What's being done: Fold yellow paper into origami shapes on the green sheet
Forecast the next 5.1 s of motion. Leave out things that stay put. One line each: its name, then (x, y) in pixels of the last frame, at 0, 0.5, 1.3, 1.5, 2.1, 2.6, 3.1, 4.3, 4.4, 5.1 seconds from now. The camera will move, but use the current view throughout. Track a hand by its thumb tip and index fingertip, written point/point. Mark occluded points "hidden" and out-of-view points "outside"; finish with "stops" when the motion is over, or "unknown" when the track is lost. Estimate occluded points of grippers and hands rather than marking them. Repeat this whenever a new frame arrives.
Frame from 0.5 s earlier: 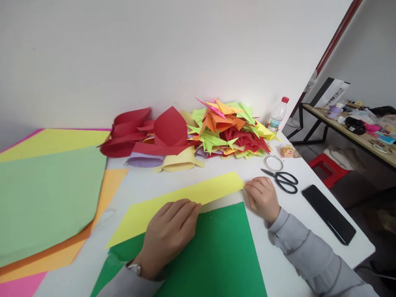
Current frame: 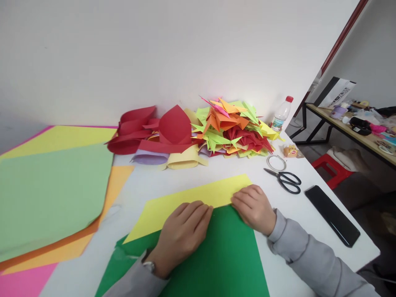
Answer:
yellow paper strip: (193, 198) (200, 200) (229, 178) (230, 178) (228, 179) (209, 197) (201, 196) (195, 193) (200, 195) (210, 197)
left hand: (209, 215)/(214, 212) (218, 219)/(222, 216) (186, 196)/(188, 201) (183, 195)/(185, 200) (184, 194)/(184, 199) (216, 217)/(222, 213) (213, 214)/(218, 211) (203, 210)/(211, 207) (209, 213)/(217, 210) (215, 217)/(222, 213)
right hand: (236, 204)/(231, 201) (234, 211)/(227, 211) (259, 183)/(251, 181) (259, 183)/(252, 180) (256, 183)/(248, 181) (233, 207)/(225, 207) (239, 204)/(231, 202) (238, 199)/(234, 194) (234, 204)/(228, 201) (236, 207)/(228, 207)

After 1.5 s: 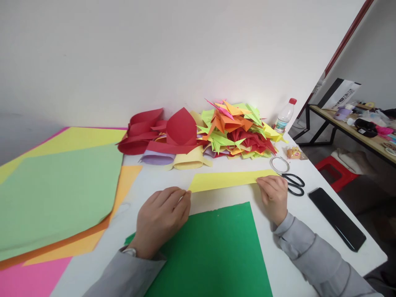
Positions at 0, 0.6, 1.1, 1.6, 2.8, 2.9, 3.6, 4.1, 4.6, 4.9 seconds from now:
yellow paper strip: (234, 179) (232, 179) (213, 197) (206, 196) (201, 192) (205, 194) (214, 197) (228, 188) (227, 185) (231, 183)
left hand: (189, 195)/(191, 199) (189, 193)/(190, 198) (220, 216)/(226, 213) (217, 214)/(223, 211) (207, 210)/(215, 207) (213, 213)/(221, 209) (220, 217)/(226, 213) (203, 205)/(210, 203) (197, 201)/(204, 200) (194, 200)/(200, 198)
right hand: (263, 184)/(255, 181) (260, 184)/(252, 182) (237, 208)/(229, 207) (243, 204)/(235, 203) (242, 200)/(238, 194) (238, 204)/(232, 201) (240, 207)/(232, 207) (257, 192)/(248, 190) (258, 189)/(250, 186) (262, 186)/(254, 183)

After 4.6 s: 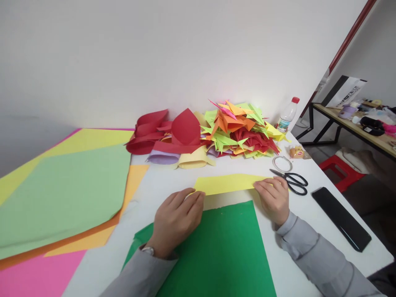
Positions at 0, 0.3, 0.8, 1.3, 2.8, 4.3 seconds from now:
yellow paper strip: (230, 184) (234, 182) (233, 181) (233, 180) (214, 192) (211, 187)
left hand: (202, 199)/(208, 198) (198, 198)/(204, 196) (197, 196)/(202, 195) (193, 194)/(197, 193) (216, 210)/(224, 206) (205, 204)/(216, 199)
right hand: (261, 188)/(252, 185) (265, 185)/(256, 182) (267, 184)/(258, 180) (267, 184)/(258, 179) (252, 196)/(244, 194) (271, 179)/(264, 176)

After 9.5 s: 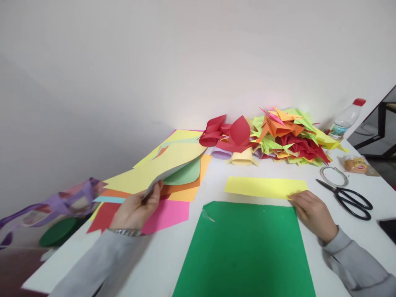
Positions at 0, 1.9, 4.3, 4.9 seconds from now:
yellow paper strip: (266, 187) (314, 197) stops
paper stack with pale yellow top sheet: (158, 167) (198, 236) (270, 217) (275, 225)
light green sheet with orange sheet under it: (184, 172) (184, 172) hidden (203, 231)
left hand: (151, 192)/(155, 177) (122, 231)/(159, 211) unknown
right hand: (294, 202)/(287, 199) (226, 221)/(219, 203) (290, 212)/(280, 189) (292, 216)/(276, 197)

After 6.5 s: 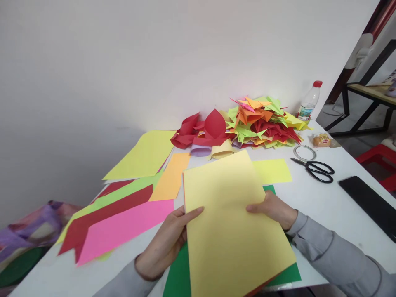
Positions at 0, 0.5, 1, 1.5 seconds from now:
paper stack with pale yellow top sheet: (230, 219) (201, 177) (166, 235) (193, 143)
light green sheet with orange sheet under it: (189, 176) (186, 130) (178, 117) (193, 84)
left hand: (208, 210)/(208, 204) (188, 201)/(181, 180) unknown
right hand: (248, 211)/(240, 200) (247, 203)/(246, 182) (256, 179)/(259, 148) (258, 174)/(263, 162)

